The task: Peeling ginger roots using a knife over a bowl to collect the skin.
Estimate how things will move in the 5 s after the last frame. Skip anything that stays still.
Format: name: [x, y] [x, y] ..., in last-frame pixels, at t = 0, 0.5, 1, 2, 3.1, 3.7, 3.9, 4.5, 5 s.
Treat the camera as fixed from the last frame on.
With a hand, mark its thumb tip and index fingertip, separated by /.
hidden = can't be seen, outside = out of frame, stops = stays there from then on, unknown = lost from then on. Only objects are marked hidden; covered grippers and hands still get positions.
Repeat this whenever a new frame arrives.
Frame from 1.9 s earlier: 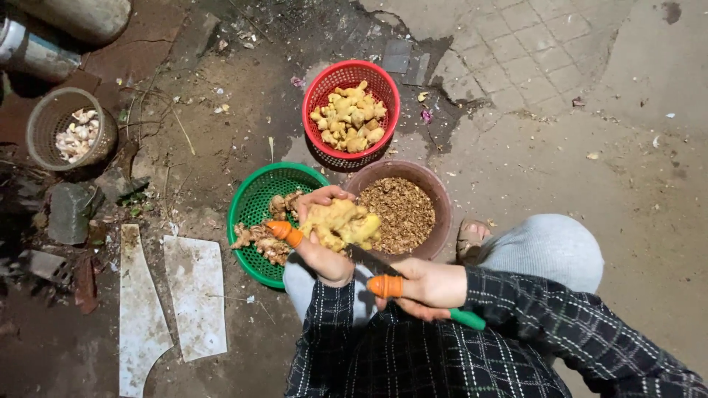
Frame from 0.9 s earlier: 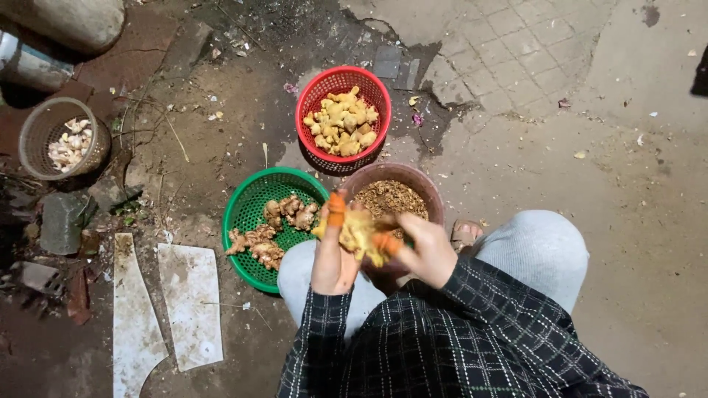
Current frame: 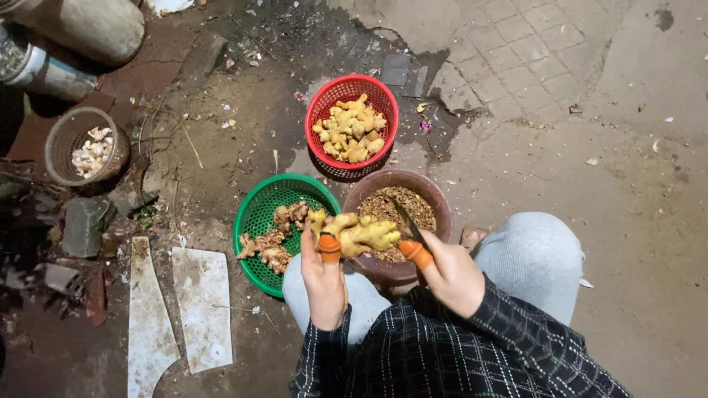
peeled yellow ginger root: [356, 233] [358, 227] [352, 229] [349, 255] [366, 267] [360, 268] [368, 270] [372, 269] [381, 276]
knife with green handle: [419, 237] [398, 260] [410, 256] [443, 240] [461, 234] [412, 278] [407, 284] [423, 279] [428, 283]
left hand: [332, 245]/[317, 221] [359, 256]/[337, 225] [348, 245]/[327, 223] [364, 253]/[344, 246] [374, 262]/[366, 254] [334, 223]/[353, 231] [348, 224]/[367, 232] [345, 226]/[364, 230] [357, 231]/[378, 234]
right hand: [414, 248]/[404, 238] [409, 272]/[406, 250] [412, 273]/[413, 261] [430, 242]/[433, 241] [442, 217]/[445, 244] [412, 291]/[428, 294] [407, 293]/[412, 293] [428, 288]/[427, 281] [426, 283]/[424, 275]

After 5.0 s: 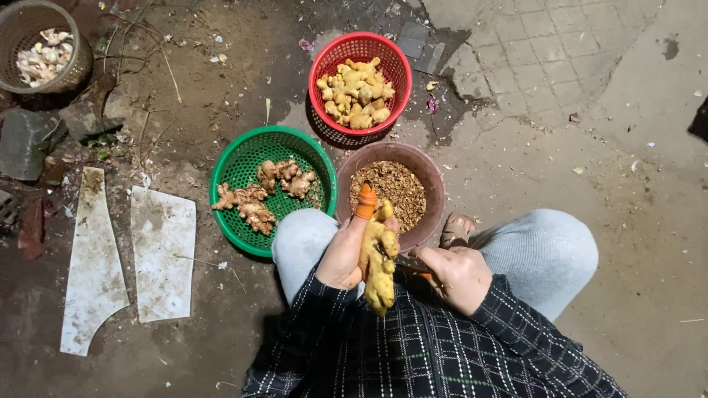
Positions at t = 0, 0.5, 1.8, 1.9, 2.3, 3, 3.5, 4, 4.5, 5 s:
peeled yellow ginger root: [379, 256] [381, 255] [394, 259] [392, 262] [385, 267] [367, 261] [357, 255] [359, 261] [353, 262] [355, 270]
knife with green handle: [423, 269] [425, 268] [430, 266] [425, 270] [428, 278] [404, 263] [418, 264] [420, 271] [421, 260] [423, 272]
left hand: [361, 205]/[383, 212] [358, 203]/[381, 208] [362, 206]/[383, 213] [367, 205]/[393, 209] [375, 209]/[394, 220] [375, 211]/[387, 232] [373, 213]/[373, 224] [384, 223]/[382, 238] [336, 244]/[382, 238] [373, 240]/[384, 253]
right hand: [420, 269]/[419, 260] [423, 270]/[417, 253] [428, 267]/[418, 251] [419, 278]/[414, 270] [426, 286]/[429, 281] [406, 269]/[407, 261] [424, 270]/[431, 265] [431, 279]/[435, 273] [443, 251]/[441, 247] [425, 284]/[436, 280]

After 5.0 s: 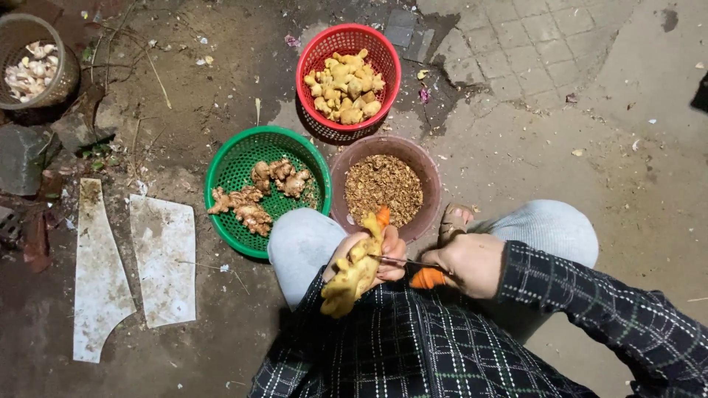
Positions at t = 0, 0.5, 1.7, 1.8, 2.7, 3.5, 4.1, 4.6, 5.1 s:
peeled yellow ginger root: [354, 266] [351, 259] [350, 258] [350, 258] [347, 245] [369, 228] [365, 221] [361, 221] [351, 208]
knife with green handle: [423, 265] [418, 256] [417, 255] [416, 256] [412, 248] [404, 235] [420, 211] [403, 200] [418, 214]
left hand: [370, 235]/[383, 248] [337, 239]/[378, 234] [337, 237]/[377, 233] [351, 216]/[374, 228] [349, 214]/[371, 222] [321, 193]/[349, 203] [328, 204]/[334, 194] [364, 226]/[338, 218] [303, 182]/[307, 171]
right hand: [425, 277]/[436, 273] [435, 258]/[438, 253] [434, 260]/[436, 251] [428, 258]/[433, 252] [425, 244]/[430, 241] [378, 272]/[380, 226] [427, 216]/[402, 207] [395, 218]/[396, 181] [415, 232]/[409, 182]

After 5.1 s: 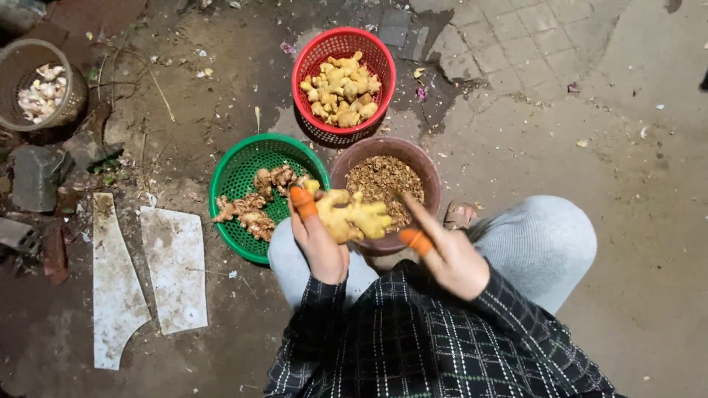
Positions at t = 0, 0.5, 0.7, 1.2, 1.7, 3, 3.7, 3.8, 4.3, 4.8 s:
peeled yellow ginger root: [348, 216] [347, 198] [350, 198] [350, 204] [355, 204] [352, 201] [370, 210] [358, 211] [348, 181] [353, 190]
knife with green handle: [414, 219] [400, 230] [398, 229] [399, 230] [396, 233] [397, 241] [418, 206] [406, 225] [406, 232] [398, 245]
left hand: [299, 193]/[305, 181] [307, 202]/[304, 196] [309, 206]/[311, 203] [312, 213]/[315, 213] [322, 210]/[324, 215] [314, 204]/[325, 193] [333, 206]/[349, 192] [338, 203]/[347, 186] [354, 210]/[336, 170] [326, 204]/[336, 186]
right hand: [412, 237]/[404, 188] [402, 249]/[395, 212] [403, 247]/[395, 213] [405, 252]/[396, 224] [397, 253]/[392, 228] [397, 254]/[387, 227] [400, 221]/[399, 212] [394, 223]/[389, 230] [405, 242]/[412, 236] [409, 252]/[413, 245]

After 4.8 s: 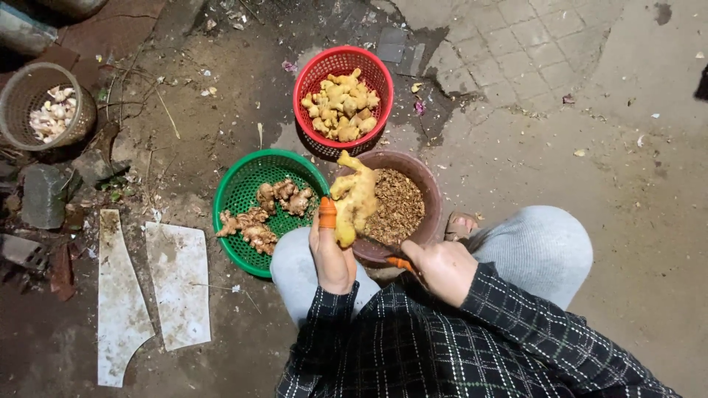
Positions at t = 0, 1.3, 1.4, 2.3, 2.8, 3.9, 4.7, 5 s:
peeled yellow ginger root: [353, 199] [341, 196] [348, 187] [364, 110] stops
knife with green handle: [398, 252] [411, 240] [431, 221] [483, 225] [486, 228] [401, 208] [384, 266] [384, 266]
large unpeeled brown ginger root: [277, 192] [277, 192] [277, 192] [277, 192] [277, 192] [288, 203] [300, 224] [312, 219]
left hand: [326, 212]/[335, 195] [314, 190]/[329, 184] [326, 180]/[342, 174] [324, 192]/[324, 170] [379, 194]/[382, 188] [284, 201]/[272, 196] [278, 220]/[269, 176] [307, 214]/[293, 191]
right hand: [409, 259]/[413, 252] [404, 255]/[410, 257] [418, 236]/[414, 235] [473, 234]/[471, 200] [477, 230]/[471, 201] [400, 220]/[401, 193] [321, 183]/[313, 188] [328, 185]/[330, 141]

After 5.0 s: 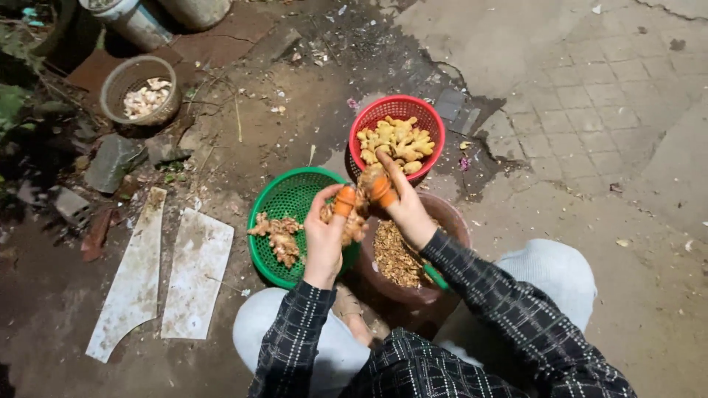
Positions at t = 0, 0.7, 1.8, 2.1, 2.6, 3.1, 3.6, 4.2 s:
large unpeeled brown ginger root: [356, 208] [370, 207] [397, 198] [395, 200] [393, 197] [381, 222] [369, 219] [370, 219]
left hand: [346, 210]/[337, 188] [340, 201]/[333, 189] [390, 222]/[378, 189] [392, 230]/[379, 188] [384, 206]/[382, 183] [341, 202]/[380, 193] [317, 213]/[360, 198] [325, 205]/[359, 198]
right hand: [373, 185]/[380, 150] [399, 174]/[386, 187] [417, 188]/[392, 193] [409, 185]/[389, 196] [411, 193]/[391, 183] [399, 197]/[389, 199] [386, 219]/[386, 208] [386, 235]/[386, 214]

